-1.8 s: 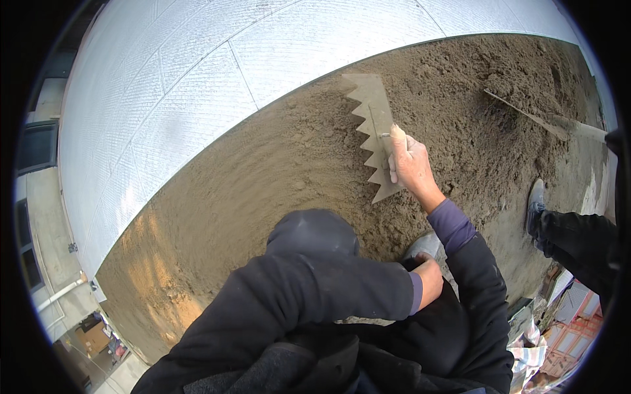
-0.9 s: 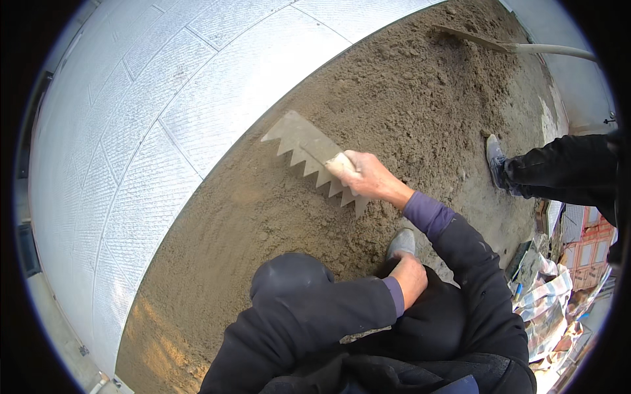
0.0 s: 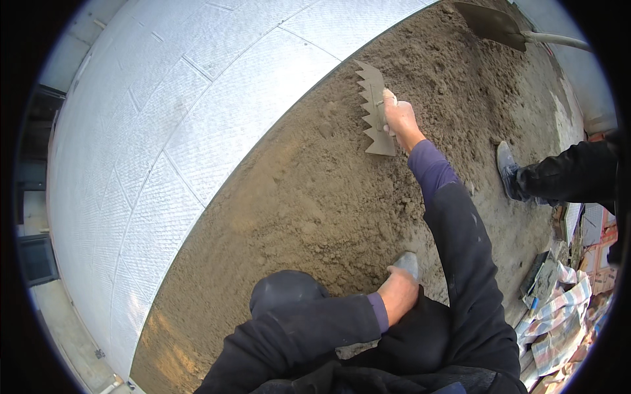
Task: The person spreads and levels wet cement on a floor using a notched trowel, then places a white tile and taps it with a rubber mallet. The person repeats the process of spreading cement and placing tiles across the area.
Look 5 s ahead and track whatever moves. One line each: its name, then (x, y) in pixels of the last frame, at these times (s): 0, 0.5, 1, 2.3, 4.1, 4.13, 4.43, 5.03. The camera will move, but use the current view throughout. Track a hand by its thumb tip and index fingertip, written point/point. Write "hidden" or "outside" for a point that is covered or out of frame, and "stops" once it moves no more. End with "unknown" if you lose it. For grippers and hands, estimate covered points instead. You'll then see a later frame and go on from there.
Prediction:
notched steel trowel: (377, 108) (352, 119) (337, 151) (269, 238) (307, 195) (307, 190) (333, 205) (380, 123)
left hand: (404, 292)/(400, 287) (403, 296)/(399, 291) (401, 301)/(403, 293) (395, 306)/(395, 297) (415, 291)/(408, 280) (419, 292)/(411, 281) (437, 274)/(436, 262) (423, 264)/(420, 255)
right hand: (383, 91)/(384, 116) (352, 100)/(361, 127) (337, 163)/(360, 159) (274, 249)/(290, 237) (315, 206)/(336, 199) (319, 203)/(340, 197) (348, 223)/(361, 217) (390, 137)/(390, 134)

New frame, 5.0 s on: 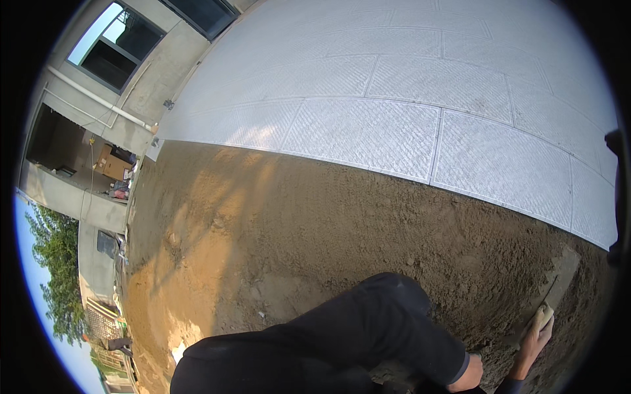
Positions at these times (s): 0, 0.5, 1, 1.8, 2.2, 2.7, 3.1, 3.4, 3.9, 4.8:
notched steel trowel: (548, 296) (561, 250) (566, 295) (546, 296) (539, 295) (541, 294) (542, 292) (544, 291) (555, 281) (568, 345)
left hand: (458, 386)/(461, 379) (440, 319)/(427, 311) (453, 320)/(441, 311) (461, 328)/(448, 325) (460, 330)/(451, 326) (454, 320)/(442, 321) (457, 317)/(447, 317) (466, 320)/(455, 316) (467, 336)/(464, 327) (457, 342)/(456, 329)
right hand: (542, 310)/(542, 307) (557, 272)/(553, 270) (574, 300)/(565, 304) (546, 298)/(545, 301) (540, 302)/(538, 308) unknown

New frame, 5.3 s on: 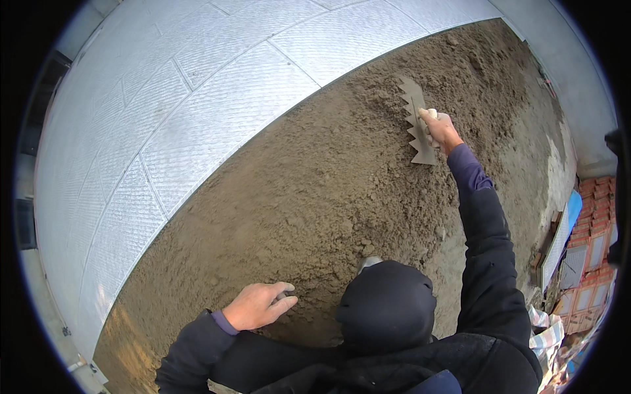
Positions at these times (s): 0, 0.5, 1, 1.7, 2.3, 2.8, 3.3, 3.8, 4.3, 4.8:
notched steel trowel: (417, 120) (386, 126) (323, 149) (410, 101) (468, 77) (438, 71) (349, 169) (472, 95) (349, 155) (270, 241)
left hand: (295, 302)/(292, 290) (303, 303)/(298, 289) (305, 303)/(299, 290) (287, 289)/(283, 284) (281, 295)/(277, 289) (281, 294)/(277, 287) (280, 292)/(275, 284) (284, 304)/(279, 292) (308, 322)/(301, 308) (294, 338)/(287, 323)
right hand: (419, 109)/(425, 125) (384, 117)/(391, 129) (314, 146)/(327, 156) (409, 115)/(417, 112) (455, 81)/(465, 90) (423, 78)/(436, 83) (345, 191)/(365, 185) (462, 101)/(474, 108) (345, 181)/(356, 175) (287, 260)/(290, 245)

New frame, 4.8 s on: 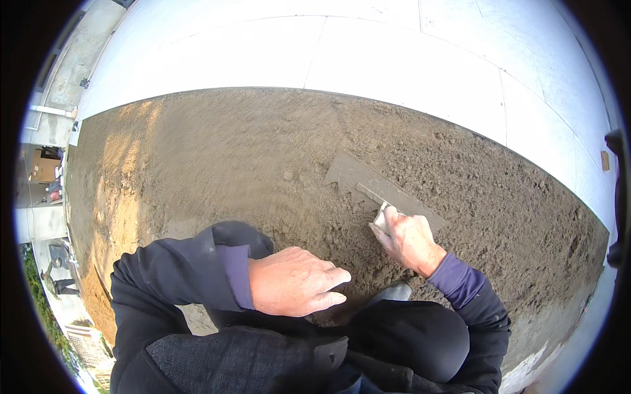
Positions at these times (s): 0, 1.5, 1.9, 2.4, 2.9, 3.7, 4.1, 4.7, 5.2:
notched steel trowel: (381, 199) (419, 390) hidden hidden hidden outside outside outside outside
left hand: (338, 302)/(337, 281) (204, 393)/(199, 369) (227, 392)/(227, 376) (206, 367)/(202, 356) (218, 391)/(215, 374) (242, 379)/(232, 365) (261, 374)/(248, 360) (266, 355)/(259, 342) (275, 366)/(266, 349)
right hand: (376, 226)/(392, 219) (440, 381)/(453, 373) outside outside outside outside outside outside outside

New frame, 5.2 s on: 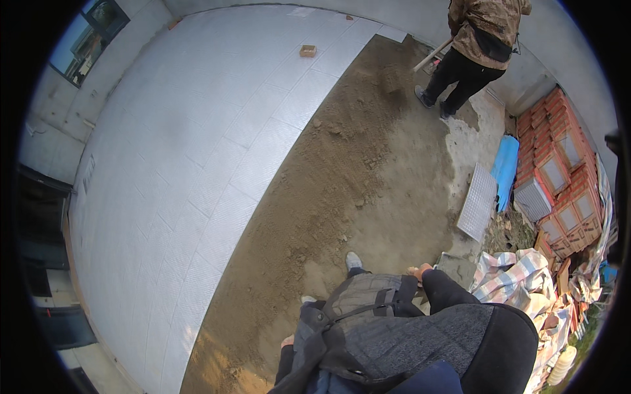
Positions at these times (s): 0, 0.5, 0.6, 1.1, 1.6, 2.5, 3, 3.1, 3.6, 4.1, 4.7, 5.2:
notched steel trowel: (414, 272) (440, 288) (449, 294) (447, 175) (359, 125) (315, 185) (293, 176) (289, 174) (313, 154) (286, 199) (296, 170) (332, 123)
left hand: (299, 334)/(296, 336) (292, 302)/(295, 305) (297, 297)/(298, 300) (347, 251)/(347, 251) (367, 174)/(368, 176) (360, 156)/(354, 154) (370, 157)/(367, 154) (370, 158)/(368, 155) (367, 160)/(366, 156) (359, 179)/(359, 175) (364, 172)/(365, 167) (360, 153)/(362, 150)
right hand: (407, 270)/(415, 279) (437, 284)/(442, 298) (443, 290)/(448, 303) (444, 176)/(450, 187) (360, 123)/(366, 129) (313, 183)/(319, 185) (299, 177)/(300, 170) (294, 176)/(296, 172) (308, 152)/(315, 154) (279, 197)/(285, 202) (301, 173)/(305, 171) (326, 119)/(333, 124)

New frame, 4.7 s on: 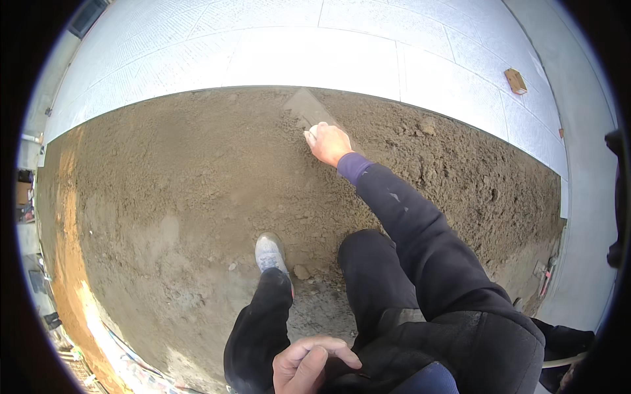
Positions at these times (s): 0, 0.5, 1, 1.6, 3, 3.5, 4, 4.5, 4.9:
notched steel trowel: (312, 120) (444, 154) (416, 177) (347, 150) (449, 203) (428, 178) (415, 166) (316, 142) (389, 135)
left hand: (320, 350)/(343, 344) (392, 315)/(404, 305) (405, 313)/(412, 306) (411, 314)/(418, 306) (430, 310)/(431, 305) (430, 310)/(431, 305) (439, 345)/(444, 335) (415, 337)/(423, 327) (421, 327)/(427, 319)
right hand: (309, 133)/(319, 139) (448, 140)/(442, 157) (426, 164)/(410, 176) (344, 160)/(352, 164) (439, 214)/(451, 209) (424, 191)/(437, 192) (432, 150)/(418, 164) (305, 140)/(306, 151) (376, 134)/(380, 144)

